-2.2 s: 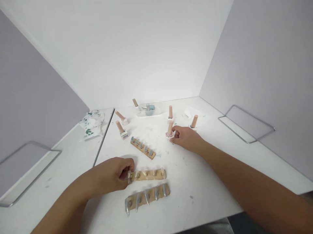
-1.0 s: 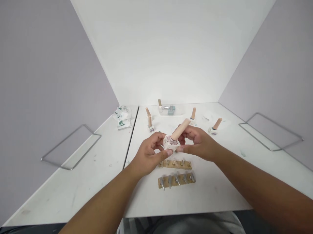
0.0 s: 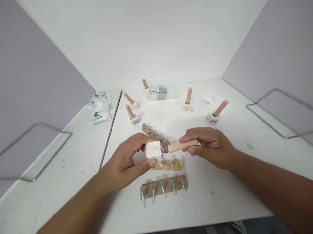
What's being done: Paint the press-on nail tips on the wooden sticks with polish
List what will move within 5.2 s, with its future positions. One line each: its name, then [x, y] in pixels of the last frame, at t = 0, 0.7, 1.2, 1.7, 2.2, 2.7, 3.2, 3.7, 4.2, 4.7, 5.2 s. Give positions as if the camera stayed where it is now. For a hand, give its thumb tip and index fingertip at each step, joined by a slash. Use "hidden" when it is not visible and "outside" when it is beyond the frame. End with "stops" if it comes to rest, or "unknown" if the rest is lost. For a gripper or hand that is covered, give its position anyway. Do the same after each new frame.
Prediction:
white square nail polish bottle with mauve neck: [155, 150] [149, 149] [146, 148] [146, 147] [145, 147] stops
peach nail polish brush cap: [183, 146] [192, 151] [196, 149] [193, 146] [194, 147] [193, 150] [195, 149] [195, 152] [196, 153] [195, 150] [193, 152]
left hand: [152, 159]/[158, 149] [146, 155]/[153, 146] [144, 154]/[149, 143] [143, 154]/[146, 142] [142, 153]/[147, 141] [142, 154]/[146, 142] [142, 153]/[146, 142] [141, 153]/[146, 142] [141, 153]/[147, 142] [141, 153]/[147, 142] [143, 151]/[148, 142]
right hand: [186, 149]/[179, 146] [194, 147]/[194, 152] [197, 145]/[199, 151] [193, 144]/[199, 150] [191, 142]/[200, 147] [190, 145]/[201, 150] [191, 145]/[203, 150] [191, 147]/[204, 152] [191, 151]/[205, 154] [191, 146]/[204, 151] [189, 150]/[202, 152]

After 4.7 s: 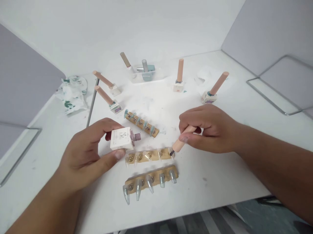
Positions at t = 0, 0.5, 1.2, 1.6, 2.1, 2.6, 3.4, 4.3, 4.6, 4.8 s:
white square nail polish bottle with mauve neck: [123, 138] [122, 137] [120, 138] [122, 138] [122, 137] [121, 137] [122, 137] [123, 147] [125, 148] [132, 148]
peach nail polish brush cap: [184, 138] [182, 141] [183, 149] [181, 147] [184, 149] [186, 142] [182, 138] [176, 130] [176, 129] [167, 140]
left hand: [119, 147]/[124, 133] [120, 145]/[125, 133] [118, 147]/[123, 136] [119, 145]/[123, 134] [119, 145]/[124, 134] [119, 146]/[124, 134] [118, 145]/[124, 134] [123, 160]/[130, 143] [126, 160]/[132, 142] [132, 160]/[137, 144]
right hand: [179, 134]/[195, 138] [177, 139]/[193, 140] [178, 150]/[193, 151] [177, 147]/[191, 149] [181, 150]/[193, 151] [180, 141]/[192, 144] [178, 136]/[191, 139] [180, 130]/[175, 124] [180, 130]/[174, 125] [173, 143]/[165, 137]

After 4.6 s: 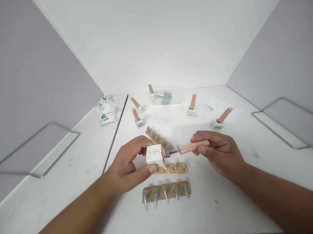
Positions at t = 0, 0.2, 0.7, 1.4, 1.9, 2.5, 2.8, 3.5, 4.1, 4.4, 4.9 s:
white square nail polish bottle with mauve neck: [156, 155] [159, 156] [160, 158] [156, 156] [155, 155] [152, 152] [150, 152] stops
peach nail polish brush cap: [193, 146] [187, 153] [187, 154] [198, 153] [200, 154] [203, 162] [200, 156] [202, 154] [204, 161] [200, 152] [201, 154]
left hand: [155, 165]/[161, 151] [158, 166]/[163, 154] [158, 166]/[164, 156] [153, 163]/[162, 153] [152, 162]/[160, 152] [148, 159]/[157, 149] [147, 158]/[153, 148] stops
right hand: [196, 147]/[191, 143] [191, 156]/[186, 151] [192, 156]/[186, 154] [195, 150]/[205, 155] [198, 154]/[205, 156] [206, 161]/[207, 163] [203, 157]/[203, 158] [205, 154]/[206, 156] [208, 159]/[206, 163] [204, 152]/[202, 153] [204, 153]/[203, 156]

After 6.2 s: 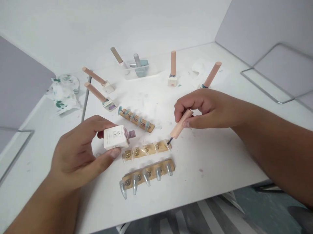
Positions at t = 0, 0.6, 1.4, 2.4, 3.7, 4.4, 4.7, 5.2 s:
white square nail polish bottle with mauve neck: [116, 138] [117, 137] [119, 138] [121, 148] [121, 150] [123, 151] [109, 148] [106, 136]
peach nail polish brush cap: [181, 124] [179, 125] [173, 117] [174, 134] [177, 137] [176, 129] [175, 127] [172, 136]
left hand: [114, 146]/[119, 131] [114, 148]/[120, 132] [117, 148]/[122, 132] [124, 162]/[125, 135] [124, 160]/[125, 133] [124, 158]/[127, 136] [116, 159]/[114, 128] [116, 146]/[106, 119]
right hand: [185, 122]/[182, 126] [182, 123]/[180, 126] [176, 120]/[173, 116] [182, 138]/[166, 135] [181, 141]/[172, 139] [181, 135]/[171, 132] [181, 130]/[171, 127] [174, 137]/[178, 140]

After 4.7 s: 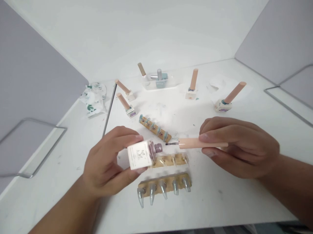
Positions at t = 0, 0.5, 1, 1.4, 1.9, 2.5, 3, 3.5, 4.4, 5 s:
white square nail polish bottle with mauve neck: [141, 155] [137, 143] stops
peach nail polish brush cap: [202, 143] [195, 150] [191, 148] stops
left hand: [144, 165]/[149, 138] [142, 153]/[143, 129] [142, 153]/[144, 133] [139, 152]/[142, 133] [141, 153]/[143, 131] [140, 152]/[143, 131] [141, 153]/[144, 131] [142, 153]/[144, 133] [140, 152]/[143, 130] [140, 151]/[140, 131]
right hand: [206, 147]/[202, 144] [197, 152]/[202, 156] [189, 145]/[197, 148] [188, 150]/[200, 150] [187, 150]/[207, 152] [186, 148]/[212, 150] [189, 147]/[201, 148] [193, 149]/[197, 148] [198, 150]/[200, 153] [198, 149]/[196, 154]

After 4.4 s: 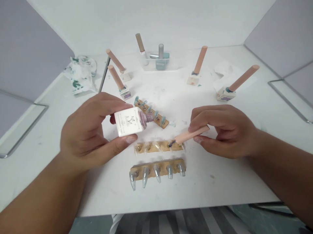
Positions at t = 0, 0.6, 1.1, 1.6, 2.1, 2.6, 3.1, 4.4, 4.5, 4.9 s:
peach nail polish brush cap: [192, 133] [189, 134] [190, 132] [192, 135] [194, 137] [193, 134] [195, 136] [191, 140] [191, 136] [192, 146]
right hand: [197, 136]/[200, 138] [197, 135]/[196, 139] [197, 133]/[197, 138] [199, 134]/[195, 143] [201, 135]/[198, 144] [201, 134]/[198, 142] [200, 136]/[194, 143] [196, 142]/[193, 143] [195, 139]/[193, 139] [198, 147]/[193, 150]

